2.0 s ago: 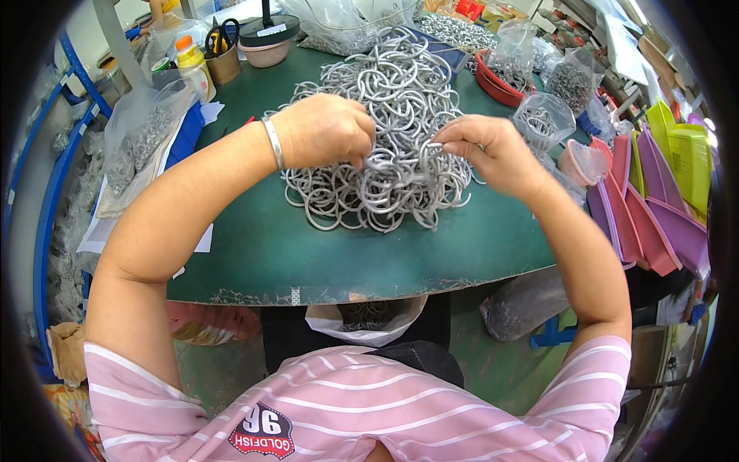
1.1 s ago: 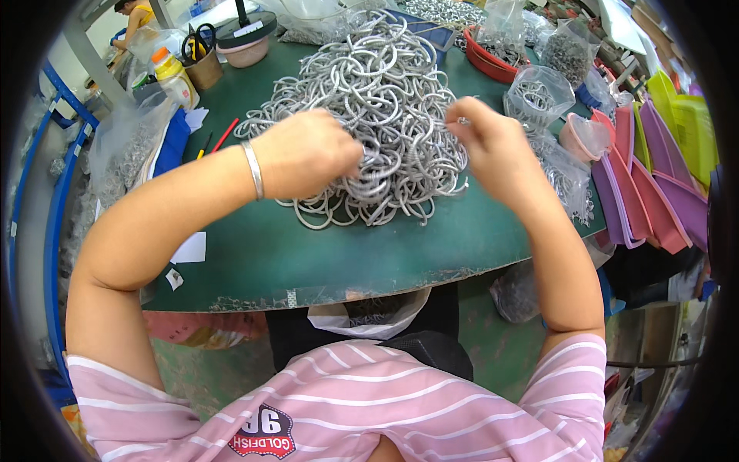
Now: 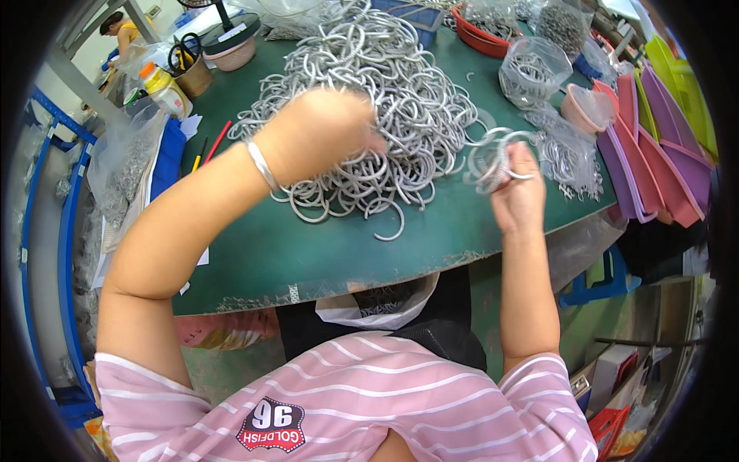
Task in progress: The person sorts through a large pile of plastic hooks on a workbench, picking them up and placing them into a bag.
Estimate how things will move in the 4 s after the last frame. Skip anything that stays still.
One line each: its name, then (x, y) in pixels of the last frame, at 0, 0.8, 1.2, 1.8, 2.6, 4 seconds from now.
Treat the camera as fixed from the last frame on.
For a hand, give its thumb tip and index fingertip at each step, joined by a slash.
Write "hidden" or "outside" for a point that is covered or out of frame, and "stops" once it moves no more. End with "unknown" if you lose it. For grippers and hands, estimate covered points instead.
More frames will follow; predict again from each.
bunch of grey hooks: (499, 159) (450, 216) (376, 297) hidden hidden hidden
grey curved hook: (308, 72) (268, 67) (371, 288) hidden hidden hidden
grey curved hook: hidden hidden (397, 253) (385, 274) (381, 281) hidden
grey curved hook: hidden hidden hidden hidden (299, 185) (375, 291)
grey curved hook: (390, 222) (390, 222) (390, 222) (390, 222) (390, 222) (404, 215)
left hand: (366, 140)/(336, 123) (265, 80)/(266, 80) (363, 288)/(367, 280) (306, 204)/(283, 188) (299, 197)/(296, 176) (362, 290)/(365, 275)
right hand: (521, 143)/(510, 151) (448, 219)/(459, 192) (389, 305)/(387, 281) (391, 252)/(388, 240) (389, 294)/(382, 277) (414, 195)/(412, 203)

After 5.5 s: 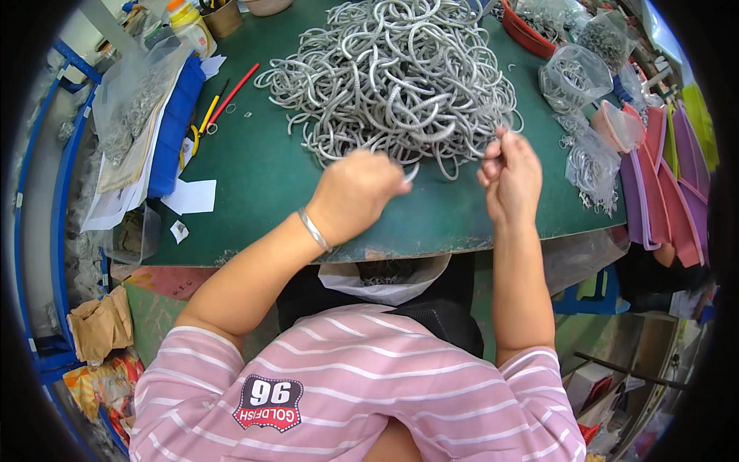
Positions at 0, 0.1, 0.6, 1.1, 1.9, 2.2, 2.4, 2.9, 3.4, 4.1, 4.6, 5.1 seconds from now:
grey curved hook: (494, 136) (489, 151) (453, 177) (505, 161) hidden hidden hidden hidden hidden hidden hidden hidden
grey curved hook: (409, 174) (402, 178) (380, 179) (352, 182) (346, 166) (361, 156) (331, 160) (321, 163) (365, 193) hidden hidden hidden
bunch of grey hooks: hidden hidden hidden hidden hidden hidden hidden (410, 168) (398, 172) (434, 213) (368, 183) (425, 213)
grey curved hook: hidden hidden hidden hidden hidden hidden hidden hidden hidden (371, 131) (309, 147) (329, 161)
left hand: (399, 180)/(388, 178) (392, 193)/(385, 190) (368, 189)/(366, 183) (340, 181)/(331, 175) (341, 156)/(338, 162) (352, 147)/(347, 158) (328, 160)/(332, 167) (325, 167)/(324, 160) (352, 174)/(369, 165) (356, 136)/(360, 129) (324, 142)/(312, 151) (335, 167)/(322, 165)
right hand: (510, 131)/(499, 129) (503, 144)/(493, 142) (484, 154)/(468, 160) (523, 175)/(508, 177) (375, 164)/(378, 140) (384, 141)/(375, 143) (445, 151)/(427, 162) (414, 186)/(412, 176) (407, 188)/(407, 180) (432, 204)/(433, 188) (366, 165)/(375, 165) (430, 197)/(425, 179)

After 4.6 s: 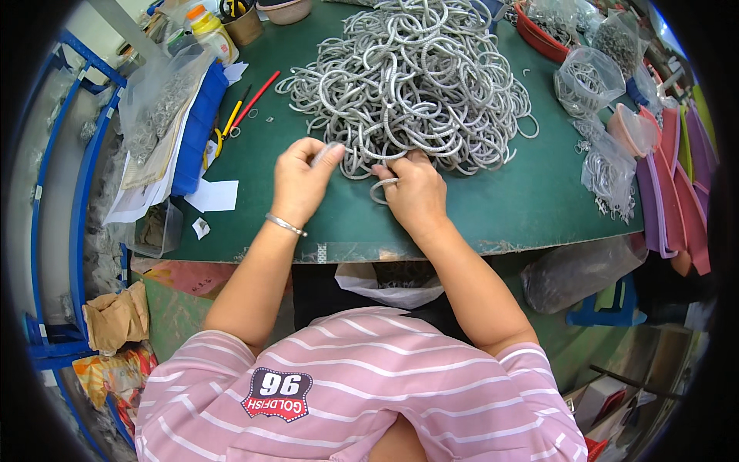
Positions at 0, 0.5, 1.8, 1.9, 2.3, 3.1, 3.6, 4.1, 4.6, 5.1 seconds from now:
bunch of grey hooks: (383, 188) (439, 218) (469, 228) (484, 253) (506, 203) (463, 223) (474, 211) (462, 231) (453, 267) (461, 250)
grey curved hook: (326, 152) (345, 166) (340, 184) (347, 188) (369, 194) hidden hidden hidden hidden hidden
left hand: (341, 148)/(329, 157) (352, 172)/(339, 170) (359, 184)/(353, 189) (365, 191)/(359, 189) (376, 214)/(374, 194) (391, 205)/(391, 186) (423, 199)/(410, 186) (397, 174)/(383, 153) (405, 211)/(399, 196) (400, 226)/(405, 205)
right hand: (381, 170)/(390, 170) (444, 202)/(439, 184) (471, 211)/(482, 215) (475, 220)/(485, 229) (489, 186)/(497, 185) (468, 215)/(469, 211) (472, 195)/(480, 196) (457, 197)/(474, 205) (443, 229)/(453, 234) (452, 217)/(462, 227)

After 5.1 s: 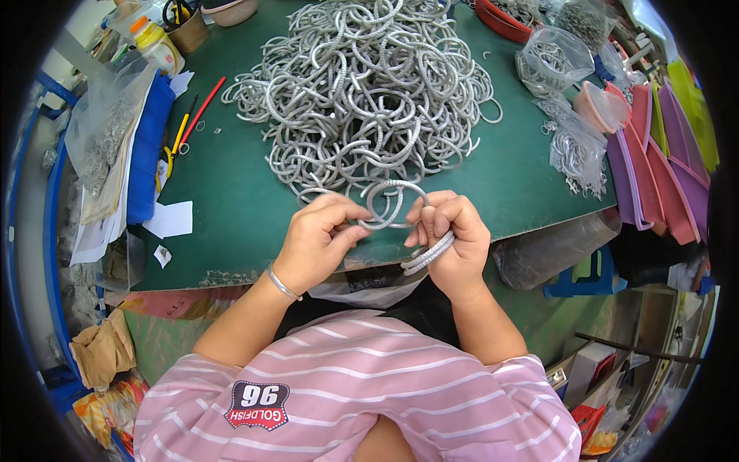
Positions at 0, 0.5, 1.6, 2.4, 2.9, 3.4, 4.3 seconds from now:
bunch of grey hooks: (428, 253) (454, 234) (562, 80) hidden hidden hidden hidden
bunch of grey hooks: hidden hidden hidden (403, 229) (448, 222) (403, 242) (512, 166)
grey curved hook: hidden hidden hidden (363, 230) (354, 221) (349, 245) hidden
left hand: (362, 232)/(364, 209) (363, 234)/(350, 211) (362, 245)/(363, 231) (362, 246)/(364, 232) (345, 235)/(348, 220) (339, 221)/(347, 213) (337, 196)/(351, 187)
right hand: (416, 219)/(427, 229) (445, 197)/(460, 216) (567, 70)/(570, 68) (401, 227)/(400, 212) (451, 213)/(449, 192) (412, 233)/(405, 224) (520, 164)/(519, 149)

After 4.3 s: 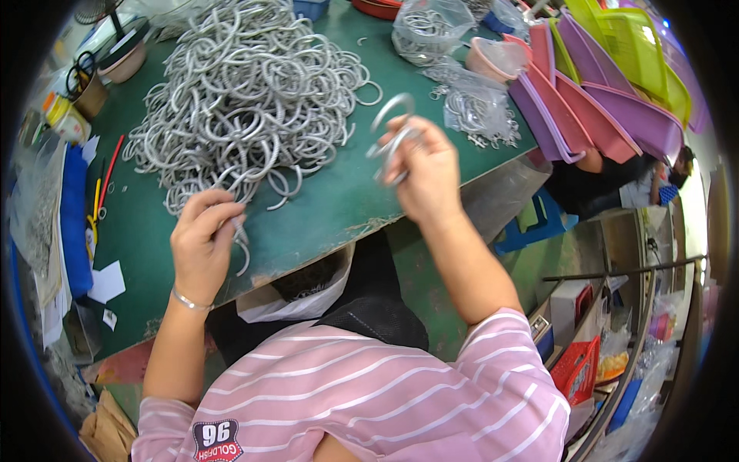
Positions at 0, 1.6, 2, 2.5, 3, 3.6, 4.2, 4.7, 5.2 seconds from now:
grey curved hook: (240, 245) (252, 261) (261, 266) (258, 264) (280, 281) hidden hidden hidden hidden
bunch of grey hooks: hidden (256, 243) (296, 229) (342, 205) (316, 285) hidden hidden hidden hidden
bunch of grey hooks: hidden hidden hidden hidden hidden (170, 219) (214, 239) (177, 215) (163, 202)
bunch of grey hooks: hidden hidden hidden hidden hidden (289, 241) (281, 202) (337, 186) (349, 150)
left hand: (229, 219)/(237, 207) (251, 286)/(231, 258) (251, 255)/(235, 232) (242, 268)/(232, 266) (269, 289)/(268, 277) (177, 223)/(174, 220) (212, 234)/(201, 223) (175, 204)/(170, 196) (159, 199)/(156, 198)
right hand: (402, 137)/(396, 122) (261, 230)/(246, 221) (280, 200)/(278, 191) (345, 173)/(339, 169) (322, 292)/(312, 274) (302, 231)/(297, 226) (276, 190)/(281, 179) (341, 180)/(333, 159) (343, 153)/(345, 130)

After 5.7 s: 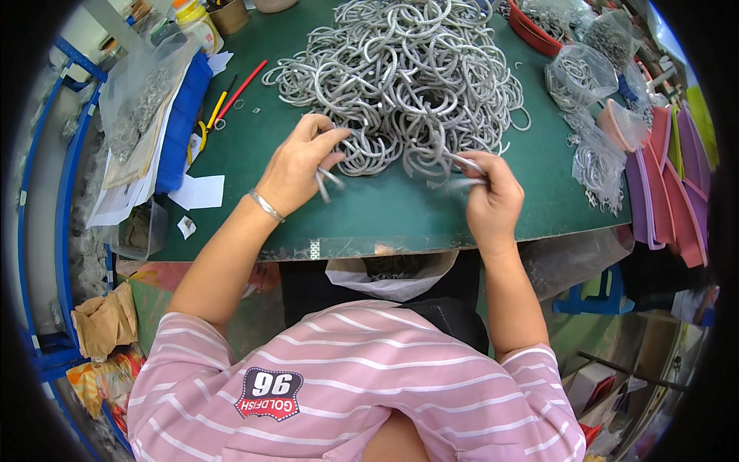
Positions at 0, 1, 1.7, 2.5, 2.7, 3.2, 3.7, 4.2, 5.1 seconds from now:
bunch of grey hooks: (327, 181) (343, 175) (355, 165) (332, 157) (341, 158) (328, 169) (291, 191) (356, 202) (319, 192)
bunch of grey hooks: (462, 176) (457, 191) (440, 206) (458, 213) (462, 190) (471, 199) (457, 191) (395, 294) hidden
left hand: (339, 160)/(344, 138) (335, 162)/(344, 149) (355, 161)/(356, 142) (328, 157)/(338, 142) (342, 155)/(346, 150) (324, 166)/(324, 159) (298, 180)/(288, 174) (345, 202)/(350, 175) (310, 185)/(305, 168)
right hand: (477, 171)/(471, 161) (451, 160)/(443, 164) (421, 186)/(432, 173) (449, 197)/(444, 192) (462, 182)/(460, 176) (451, 179)/(456, 159) (452, 181)/(448, 167) (404, 288)/(392, 280) (401, 148)/(400, 146)

